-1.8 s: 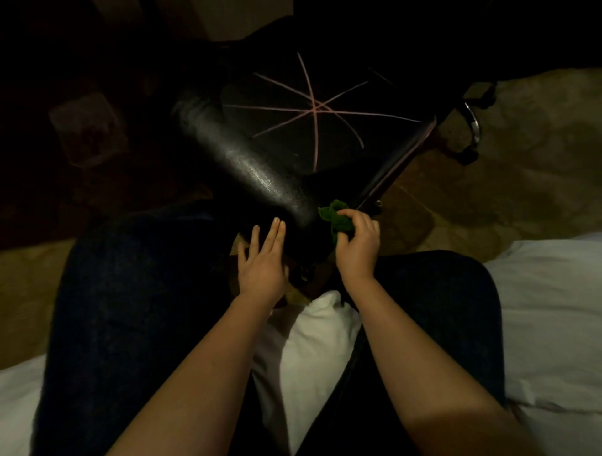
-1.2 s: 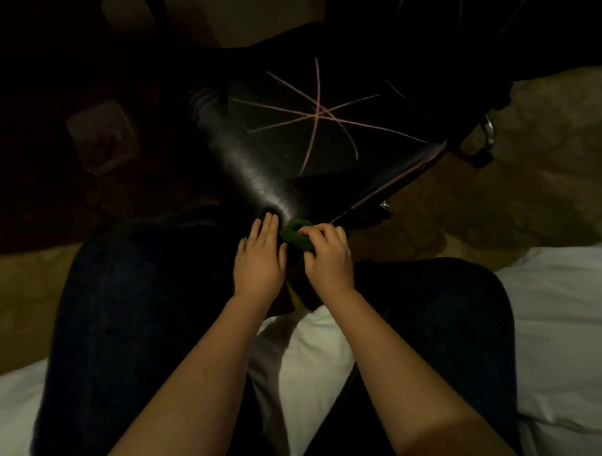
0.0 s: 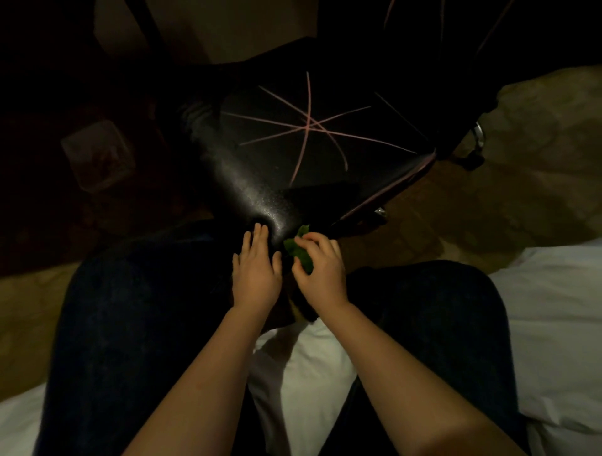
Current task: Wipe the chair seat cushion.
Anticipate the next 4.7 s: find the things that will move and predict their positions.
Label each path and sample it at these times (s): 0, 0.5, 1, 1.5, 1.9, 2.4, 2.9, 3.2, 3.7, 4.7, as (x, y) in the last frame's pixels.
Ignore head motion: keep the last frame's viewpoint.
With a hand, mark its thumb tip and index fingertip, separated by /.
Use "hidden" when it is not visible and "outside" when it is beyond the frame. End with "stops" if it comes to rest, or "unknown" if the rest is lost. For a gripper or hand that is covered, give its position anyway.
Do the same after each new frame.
green cleaning cloth: (299, 249) (302, 239) (353, 220) (315, 228) (275, 242) (315, 225) (349, 215) (332, 221) (254, 240) (343, 206)
left hand: (275, 250)/(261, 223) (274, 248)/(253, 221) (268, 246)/(249, 219) (267, 246)/(249, 219) (258, 243)/(242, 216) (263, 240)/(241, 215) (263, 240)/(241, 216) (264, 240)/(242, 216) (249, 243)/(241, 215) (243, 237)/(235, 204)
right hand: (298, 259)/(299, 237) (309, 252)/(302, 235) (355, 226)/(355, 211) (319, 243)/(318, 221) (281, 254)/(276, 237) (316, 238)/(313, 227) (347, 222)/(347, 211) (332, 227)/(330, 217) (263, 254)/(256, 241) (350, 217)/(348, 203)

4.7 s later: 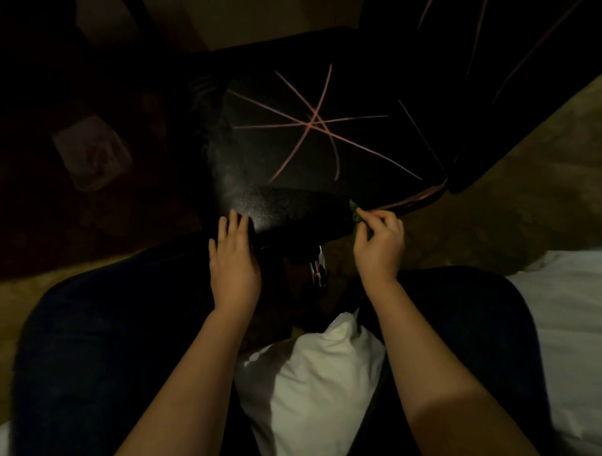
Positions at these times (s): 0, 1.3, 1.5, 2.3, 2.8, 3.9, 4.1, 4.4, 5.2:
green cleaning cloth: (356, 212) (307, 237) (345, 234) (310, 244) (301, 235) (337, 231) (293, 230) (283, 224) (386, 230)
left hand: (248, 248)/(238, 212) (267, 251)/(258, 211) (267, 247)/(257, 211) (265, 248)/(255, 209) (265, 250)/(257, 209) (250, 243)/(241, 202) (257, 247)/(245, 205) (274, 242)/(268, 208) (282, 253)/(265, 210)
right hand: (363, 224)/(361, 209) (309, 233)/(308, 228) (346, 224)/(346, 218) (314, 232)/(314, 227) (307, 243)/(307, 233) (338, 229)/(338, 221) (293, 232)/(292, 225) (281, 231)/(279, 225) (386, 235)/(387, 225)

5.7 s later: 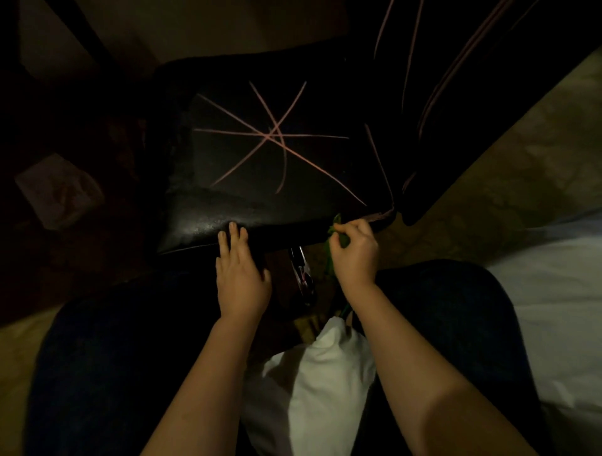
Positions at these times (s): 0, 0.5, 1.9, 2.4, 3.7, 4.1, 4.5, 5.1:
green cleaning cloth: (339, 236) (257, 238) (338, 228) (249, 240) (348, 191) (243, 208) (248, 209) (376, 189)
left hand: (262, 267)/(239, 227) (258, 260)/(237, 225) (259, 271)/(239, 226) (251, 269)/(235, 225) (239, 268)/(220, 225) (238, 257)/(217, 223) (241, 263)/(217, 224) (236, 269)/(220, 226)
right hand: (336, 234)/(337, 228) (258, 241)/(256, 232) (343, 237)/(345, 224) (259, 239)/(256, 226) (349, 204)/(351, 190) (242, 221)/(238, 203) (252, 223)/(237, 205) (379, 203)/(376, 188)

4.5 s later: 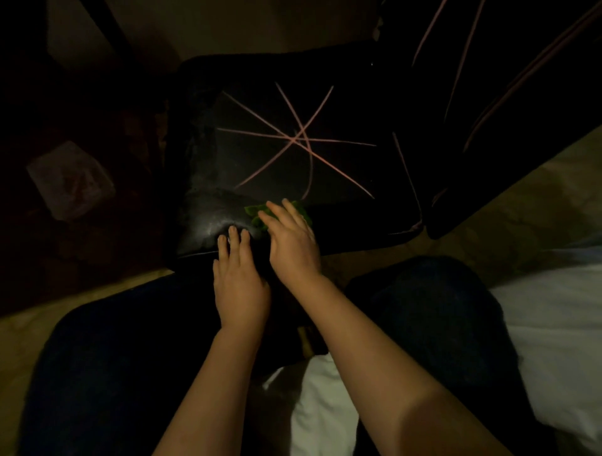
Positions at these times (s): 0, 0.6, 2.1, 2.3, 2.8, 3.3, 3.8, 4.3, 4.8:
green cleaning cloth: (271, 214) (403, 201) (340, 222) (364, 219) (401, 212) (309, 224) (348, 233) (414, 241) (366, 240)
left hand: (260, 270)/(239, 228) (255, 275)/(241, 230) (254, 277)/(238, 229) (260, 277)/(238, 230) (261, 277)/(239, 232) (258, 272)/(234, 229) (286, 273)/(279, 228) (301, 274)/(284, 230) (304, 271)/(283, 230)
right hand: (274, 229)/(260, 209) (406, 216)/(402, 200) (341, 246)/(332, 217) (364, 240)/(357, 213) (397, 229)/(398, 208) (306, 237)/(300, 217) (346, 250)/(344, 232) (408, 246)/(409, 236) (364, 247)/(366, 240)

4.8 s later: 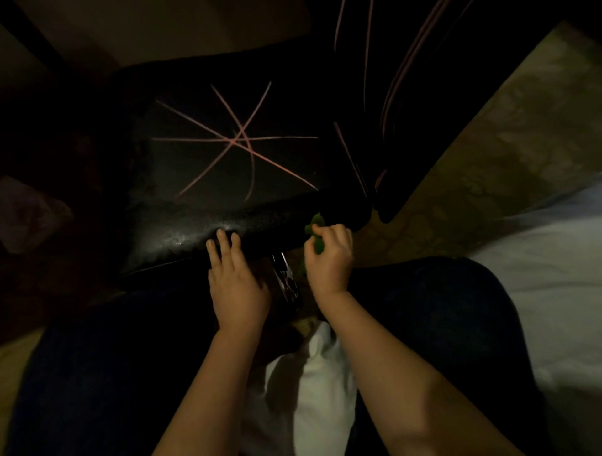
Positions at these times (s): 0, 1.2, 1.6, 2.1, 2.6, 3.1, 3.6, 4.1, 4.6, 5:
green cleaning cloth: (316, 233) (368, 223) (336, 234) (236, 242) (254, 237) (360, 200) (350, 182) stops
left hand: (257, 272)/(229, 234) (232, 280)/(217, 236) (236, 281)/(217, 236) (203, 285)/(192, 238) (200, 276)/(173, 241) (267, 210)/(253, 182) (280, 179)/(269, 155) (278, 183)/(267, 161) (275, 188)/(266, 162) (279, 189)/(268, 163)
right hand: (315, 240)/(316, 232) (370, 217)/(372, 212) (336, 228)/(338, 223) (241, 250)/(240, 241) (256, 247)/(253, 238) (359, 194)/(362, 187) (347, 191)/(355, 183) (348, 197)/(350, 184) (350, 195)/(351, 184) (354, 190)/(355, 180)

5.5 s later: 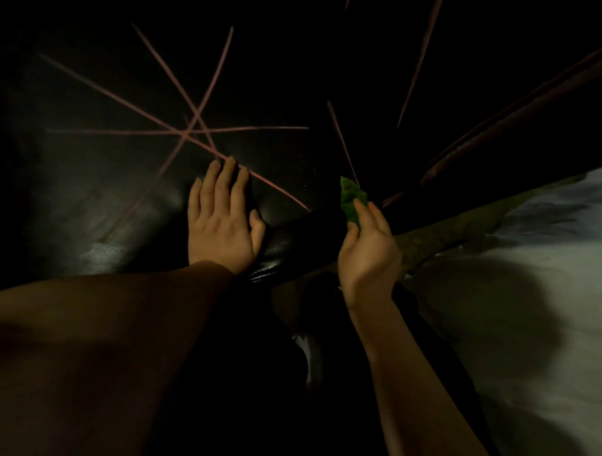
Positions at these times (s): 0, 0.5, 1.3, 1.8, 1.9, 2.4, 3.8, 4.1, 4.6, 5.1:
green cleaning cloth: (352, 198) (351, 200) (326, 124) (326, 135) (326, 153) (314, 250) (336, 185) (338, 230) (330, 155) (295, 59)
black swivel chair with pink marks: (188, 146) (187, 143) (187, 141) (185, 140) (183, 140) (174, 141) (180, 140) (180, 140) (182, 140) (186, 140)
left hand: (251, 207)/(236, 166) (251, 207)/(234, 166) (250, 206)/(235, 163) (245, 210)/(233, 168) (237, 211)/(228, 170) (212, 215)/(211, 176) (233, 209)/(226, 171) (230, 209)/(223, 171) (244, 205)/(230, 167) (251, 203)/(235, 165)
right hand: (354, 221)/(360, 197) (350, 224)/(358, 196) (336, 146)/(337, 122) (337, 157)/(334, 134) (337, 178)/(334, 152) (311, 286)/(313, 256) (336, 198)/(344, 181) (337, 248)/(344, 226) (336, 176)/(340, 155) (308, 77)/(302, 55)

